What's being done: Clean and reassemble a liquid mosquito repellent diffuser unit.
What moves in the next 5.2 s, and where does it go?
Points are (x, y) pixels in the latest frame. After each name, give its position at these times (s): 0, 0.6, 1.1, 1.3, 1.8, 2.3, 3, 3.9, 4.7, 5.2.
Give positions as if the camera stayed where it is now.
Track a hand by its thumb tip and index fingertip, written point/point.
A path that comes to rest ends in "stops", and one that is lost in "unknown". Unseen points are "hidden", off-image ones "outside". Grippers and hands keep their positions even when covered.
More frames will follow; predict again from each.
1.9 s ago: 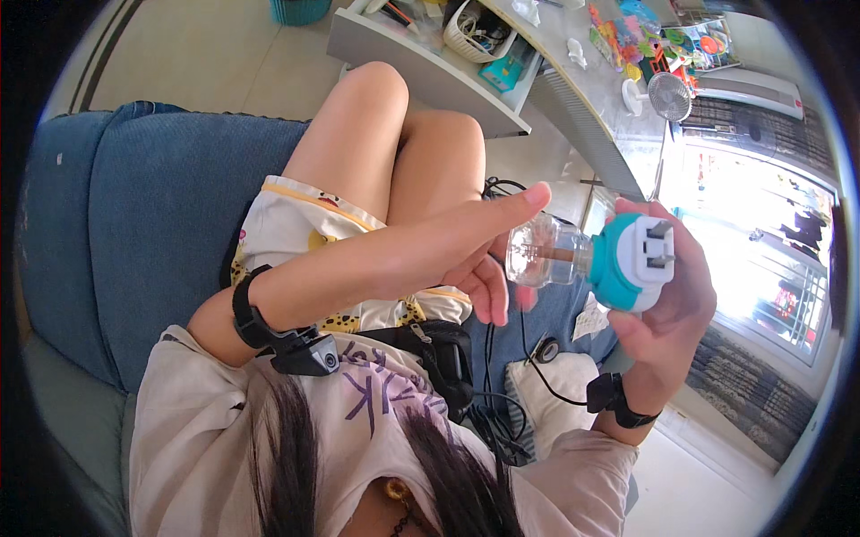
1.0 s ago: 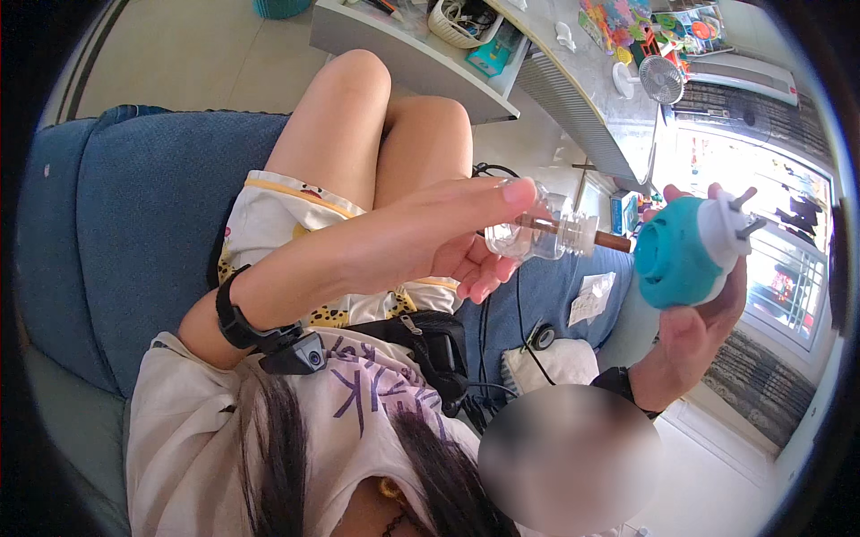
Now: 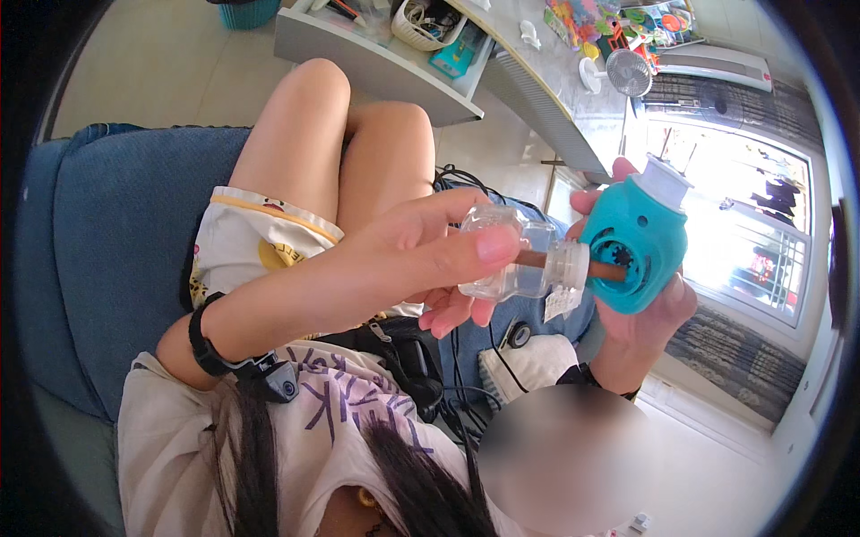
clear repellent bottle with wick: (521, 256) (526, 253) (516, 253) (503, 232) (517, 261) (515, 257) (506, 242) (507, 237) (514, 275) (509, 279)
teal and white plug-in diffuser: (636, 242) (631, 248) (599, 252) (587, 228) (596, 286) (600, 260) (598, 250) (585, 249) (588, 295) (588, 289)
left hand: (518, 229)/(518, 252) (509, 311)/(512, 221) (483, 310)/(506, 208) (478, 293)/(492, 186) (489, 320)/(512, 218) (489, 316)/(511, 210) (492, 306)/(505, 203) (486, 295)/(494, 196) (499, 331)/(512, 238) (488, 312)/(520, 236)
right hand: (681, 277)/(602, 161) (637, 302)/(644, 169) (631, 307)/(607, 190) (660, 334)/(646, 179) (596, 298)/(601, 228) (570, 355)/(608, 232) (581, 338)/(627, 223) (576, 320)/(623, 210) (580, 341)/(609, 240) (635, 308)/(609, 257)

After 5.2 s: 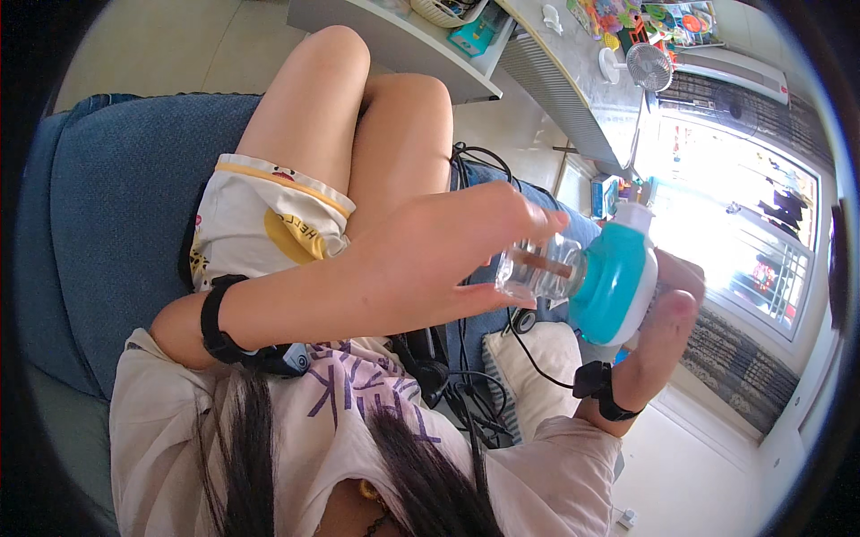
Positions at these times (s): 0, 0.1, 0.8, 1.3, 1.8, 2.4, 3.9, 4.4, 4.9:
clear repellent bottle with wick: (539, 264) (540, 251) (538, 243) (540, 235) (540, 212) (548, 223) (548, 228) (523, 160) (472, 100)
teal and white plug-in diffuser: (614, 281) (619, 264) (621, 266) (618, 253) (617, 225) (623, 236) (619, 249) (602, 178) (539, 127)
left hand: (512, 297)/(554, 220) (508, 299)/(541, 206) (503, 291)/(542, 200) (500, 263)/(552, 197) (531, 268)/(567, 170) (520, 278)/(577, 197) (508, 259)/(547, 214) (503, 194)/(505, 113) (449, 124)/(464, 58)
right hand: (665, 305)/(634, 249) (667, 319)/(663, 236) (584, 330)/(644, 233) (583, 326)/(637, 234) (600, 288)/(629, 196) (615, 297)/(632, 200) (597, 309)/(630, 231) (637, 144)/(534, 86) (535, 103)/(473, 59)

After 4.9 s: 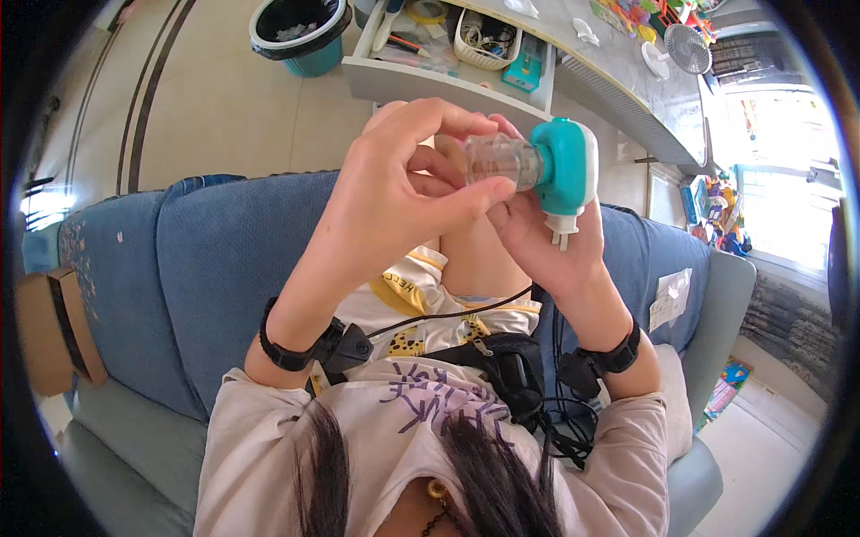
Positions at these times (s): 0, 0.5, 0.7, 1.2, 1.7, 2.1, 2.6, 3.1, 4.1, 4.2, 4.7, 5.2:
clear repellent bottle with wick: (503, 162) (505, 166) (504, 165) (488, 178) (485, 184) (480, 185) (527, 189) (563, 215) (566, 235) (566, 235) (570, 231) (574, 222)
teal and white plug-in diffuser: (564, 170) (567, 175) (564, 174) (544, 179) (533, 183) (534, 186) (597, 181) (641, 201) (648, 224) (649, 224) (650, 244) (658, 236)
left hand: (489, 188)/(486, 128) (502, 192)/(492, 134) (492, 189)/(490, 130) (481, 203)/(485, 143) (479, 207)/(487, 153) (473, 210)/(481, 155) (524, 234)/(531, 151) (549, 254)/(562, 167) (547, 269)/(573, 183) (547, 272)/(575, 187) (549, 276)/(575, 185) (549, 261)/(571, 178)
right hand: (569, 141)/(501, 119) (562, 145)/(501, 125) (558, 148)/(502, 129) (539, 153)/(490, 135) (526, 151)/(477, 140) (533, 152)/(486, 141) (638, 134)/(562, 113) (685, 233)/(655, 164) (696, 259)/(673, 177) (702, 258)/(664, 187) (665, 301)/(669, 183) (662, 261)/(684, 214)

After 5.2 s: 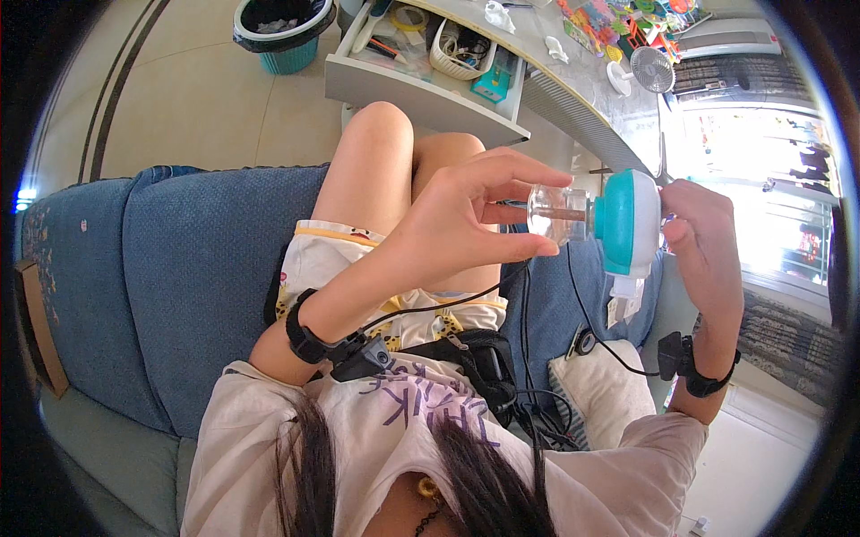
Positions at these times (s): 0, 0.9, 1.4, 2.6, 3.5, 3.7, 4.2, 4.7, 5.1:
clear repellent bottle with wick: (559, 213) (575, 236) (573, 241) (583, 234) (590, 231) (589, 235) (585, 233) (579, 225) (567, 220)
teal and white plug-in diffuser: (628, 227) (647, 240) (646, 239) (656, 232) (660, 233) (660, 232) (653, 228) (647, 221) (633, 214)
left hand: (536, 248)/(557, 177) (547, 272)/(575, 197) (552, 270)/(570, 199) (563, 277)/(585, 199) (564, 249)/(569, 193) (555, 282)/(572, 199) (552, 280)/(573, 209) (545, 271)/(566, 198) (545, 265)/(559, 191)
right hand: (633, 247)/(650, 209) (632, 312)/(685, 241) (639, 289)/(655, 181) (645, 285)/(670, 178) (648, 285)/(664, 181) (643, 289)/(664, 180) (684, 261)/(661, 178) (667, 246)/(656, 175) (661, 242)/(646, 167)

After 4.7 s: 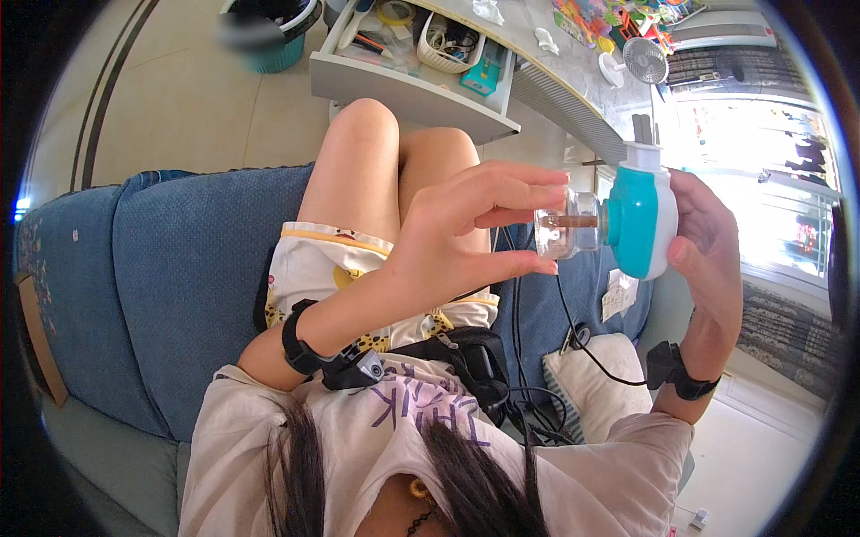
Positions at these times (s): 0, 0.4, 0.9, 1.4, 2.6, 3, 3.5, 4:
clear repellent bottle with wick: (567, 223) (554, 218) (542, 219) (545, 217) (547, 211) (549, 222) (543, 217) (556, 204)
teal and white plug-in diffuser: (640, 217) (625, 210) (613, 224) (616, 216) (619, 217) (620, 233) (619, 233) (633, 212)
left hand: (533, 270)/(553, 195) (532, 265)/(546, 187) (518, 211)/(528, 180) (529, 245)/(534, 177) (529, 249)/(527, 168) (531, 241)/(533, 179) (538, 232)/(537, 190) (546, 252)/(551, 164)
right hand: (661, 244)/(649, 169) (654, 240)/(639, 160) (628, 245)/(634, 157) (611, 270)/(626, 169) (633, 244)/(639, 174) (631, 256)/(627, 203) (626, 261)/(630, 191) (633, 263)/(639, 163)

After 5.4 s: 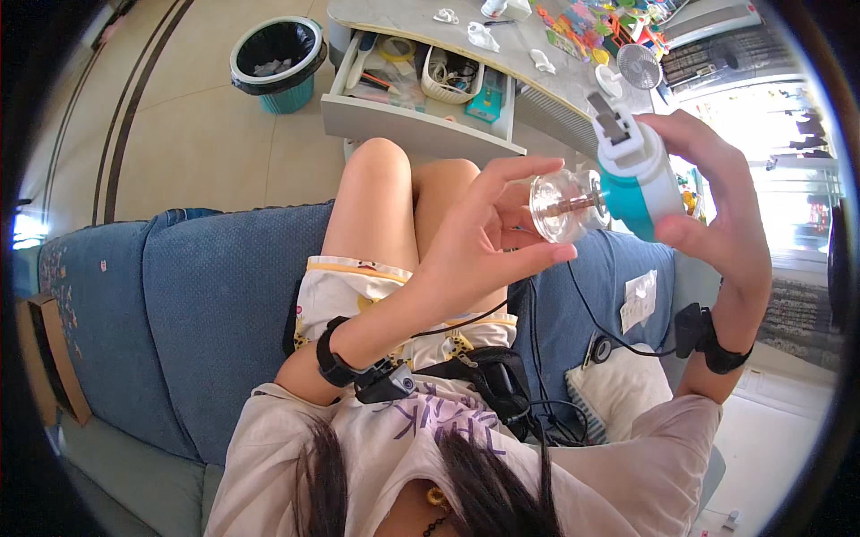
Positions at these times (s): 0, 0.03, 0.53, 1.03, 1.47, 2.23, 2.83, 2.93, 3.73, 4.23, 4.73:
clear repellent bottle with wick: (566, 205) (567, 206) (573, 202) (575, 222) (585, 205) (571, 216) (557, 212) (553, 211) (483, 188) (479, 179) (494, 169)
teal and white plug-in diffuser: (638, 183) (640, 184) (648, 178) (654, 199) (661, 184) (650, 196) (696, 187) (707, 182) (627, 205) (605, 214) (595, 206)
left hand: (570, 250)/(554, 152) (569, 253)/(554, 154) (565, 252)/(551, 158) (549, 215)/(575, 204) (560, 194)/(576, 177) (580, 235)/(572, 174) (523, 172)/(565, 210) (517, 168)/(562, 210) (441, 144)/(527, 175) (439, 143)/(523, 170) (441, 141)/(514, 165)
right hand: (663, 239)/(639, 122) (662, 240)/(640, 122) (665, 256)/(644, 120) (648, 286)/(647, 139) (651, 260)/(658, 129) (642, 276)/(647, 141) (682, 278)/(685, 131) (700, 264)/(698, 125) (663, 241)/(591, 156) (634, 247)/(575, 171) (630, 227)/(572, 173)

